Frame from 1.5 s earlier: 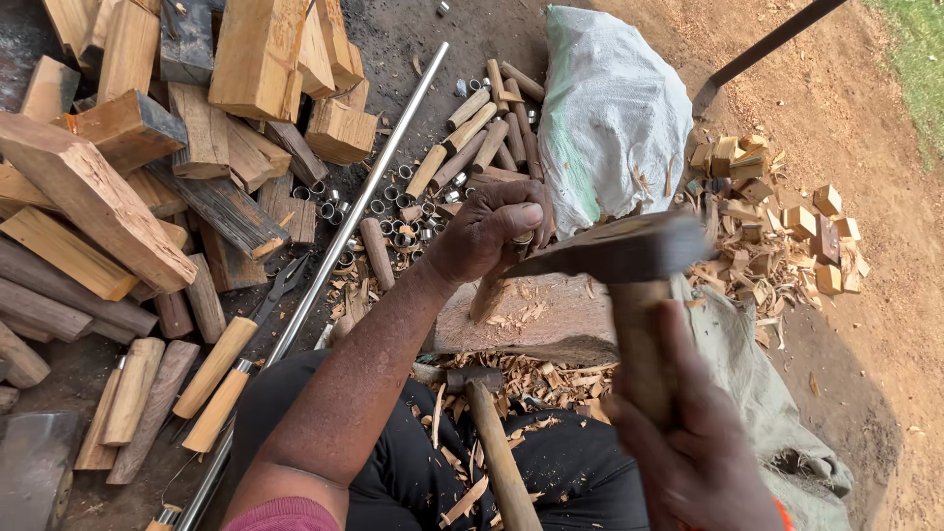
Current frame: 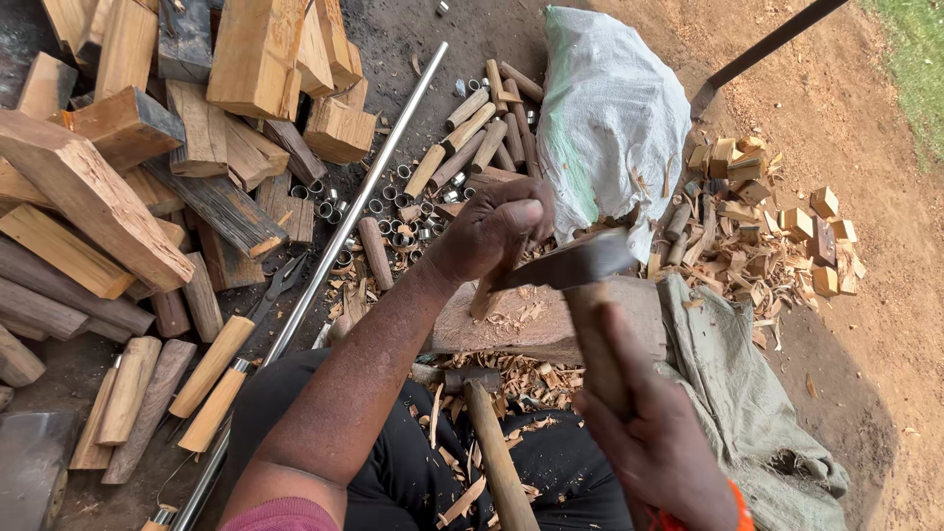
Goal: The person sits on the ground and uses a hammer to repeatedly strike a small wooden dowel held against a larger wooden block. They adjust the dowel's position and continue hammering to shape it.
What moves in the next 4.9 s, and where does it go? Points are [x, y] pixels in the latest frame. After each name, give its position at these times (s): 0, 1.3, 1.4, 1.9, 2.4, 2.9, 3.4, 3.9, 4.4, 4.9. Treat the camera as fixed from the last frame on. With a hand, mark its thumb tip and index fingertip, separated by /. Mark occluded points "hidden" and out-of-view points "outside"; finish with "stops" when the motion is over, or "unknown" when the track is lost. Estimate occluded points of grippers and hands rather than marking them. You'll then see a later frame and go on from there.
adze hammer with wooden handle: [588, 310] [597, 315] [681, 327] [653, 322] [673, 315] [645, 320] [644, 320] [663, 323] [698, 337] [720, 356]
left hand: [529, 209]/[526, 233] [512, 200]/[511, 233] [511, 202]/[510, 236] [506, 198]/[508, 236] [527, 212]/[525, 237] [524, 214]/[520, 240] [529, 220]/[525, 240] [538, 223]/[532, 241] [532, 221]/[529, 243] [528, 224]/[528, 242]
right hand: [592, 408]/[625, 318] [586, 413]/[626, 327] [627, 427]/[697, 344] [609, 414]/[665, 321] [636, 434]/[691, 344] [612, 433]/[665, 340] [618, 426]/[665, 337] [624, 419]/[673, 328] [651, 432]/[715, 341] [647, 428]/[726, 340]

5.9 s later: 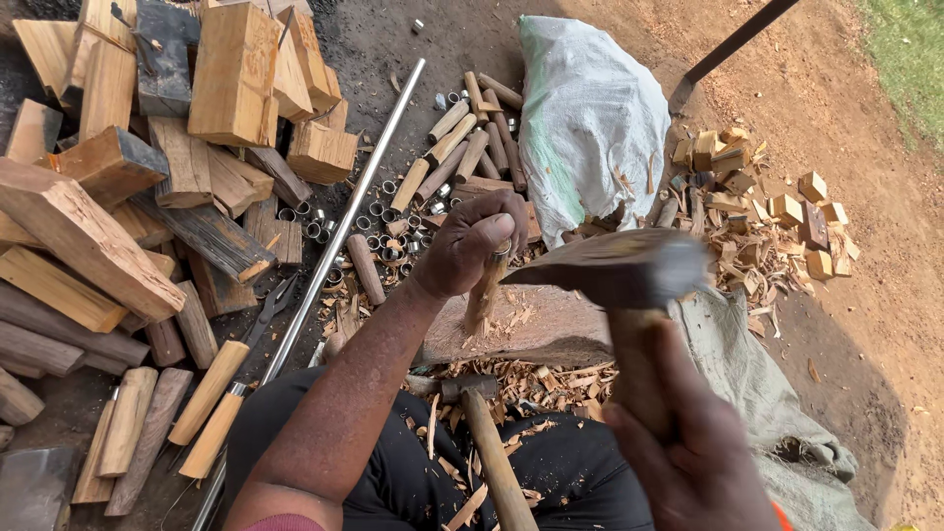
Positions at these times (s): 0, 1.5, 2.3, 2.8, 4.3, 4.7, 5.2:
adze hammer with wooden handle: [636, 329] [618, 309] [572, 327] [578, 327] [637, 316] [660, 316] [625, 314]
wooden dowel with metal ferrule: [485, 289] [492, 275] [471, 173] [491, 245] [487, 268] stops
left hand: [507, 225]/[512, 246] [507, 233]/[490, 228] [493, 247]/[505, 192] [494, 204]/[521, 190] [506, 210]/[513, 222] stops
right hand: [612, 419]/[652, 327] [603, 399]/[638, 314] [562, 398]/[589, 326] [560, 397]/[592, 325] [600, 399]/[651, 302] [604, 399]/[667, 307] [594, 393]/[627, 302]

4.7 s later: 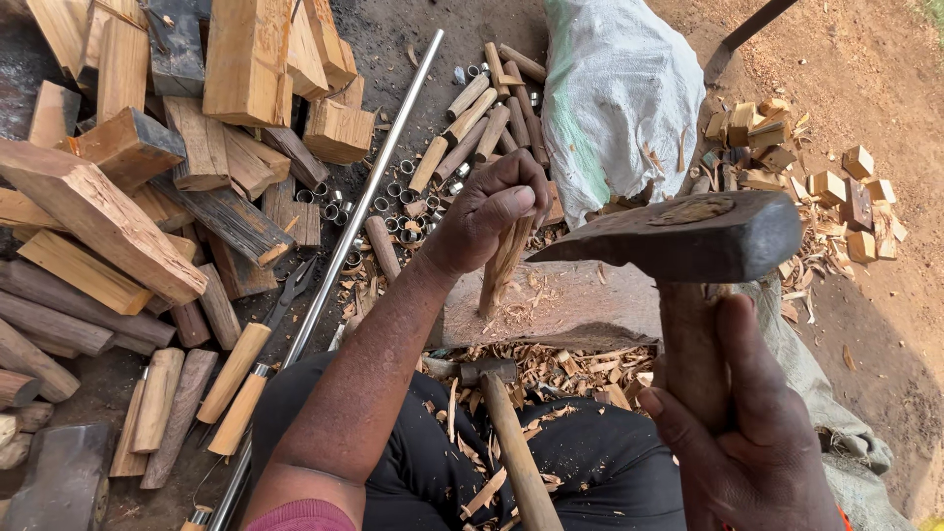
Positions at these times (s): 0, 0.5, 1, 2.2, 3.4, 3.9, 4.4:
adze hammer with wooden handle: [693, 310] [654, 306] [697, 319] [585, 302] [550, 309] [609, 300] [606, 291]
left hand: [530, 197]/[534, 208] [524, 193]/[535, 202] [530, 197]/[528, 204] [530, 196]/[530, 201] [525, 188]/[519, 194] [505, 189]/[512, 199] [505, 186]/[507, 195]
right hand: [631, 396]/[701, 300] [620, 388]/[657, 294] [637, 406]/[704, 306] [587, 392]/[611, 300] [571, 397]/[583, 306] [607, 399]/[642, 305] [596, 383]/[626, 292]

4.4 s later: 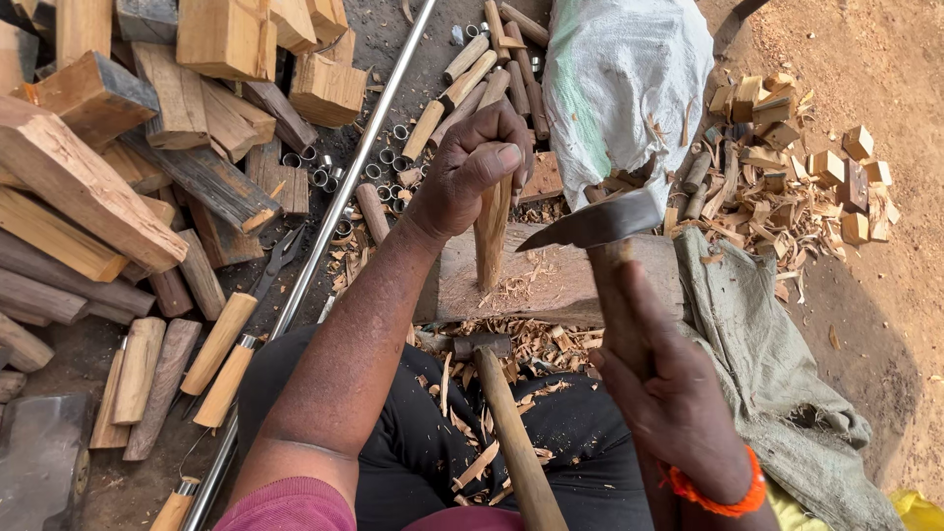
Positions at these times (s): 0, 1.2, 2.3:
adze hammer with wooden handle: [611, 271] [603, 296] [622, 278]
left hand: [511, 155]/[511, 165] [506, 174]/[520, 198] [506, 182]/[513, 190]
right hand: [595, 365]/[632, 273] [590, 381]/[629, 283] [603, 375]/[652, 279]

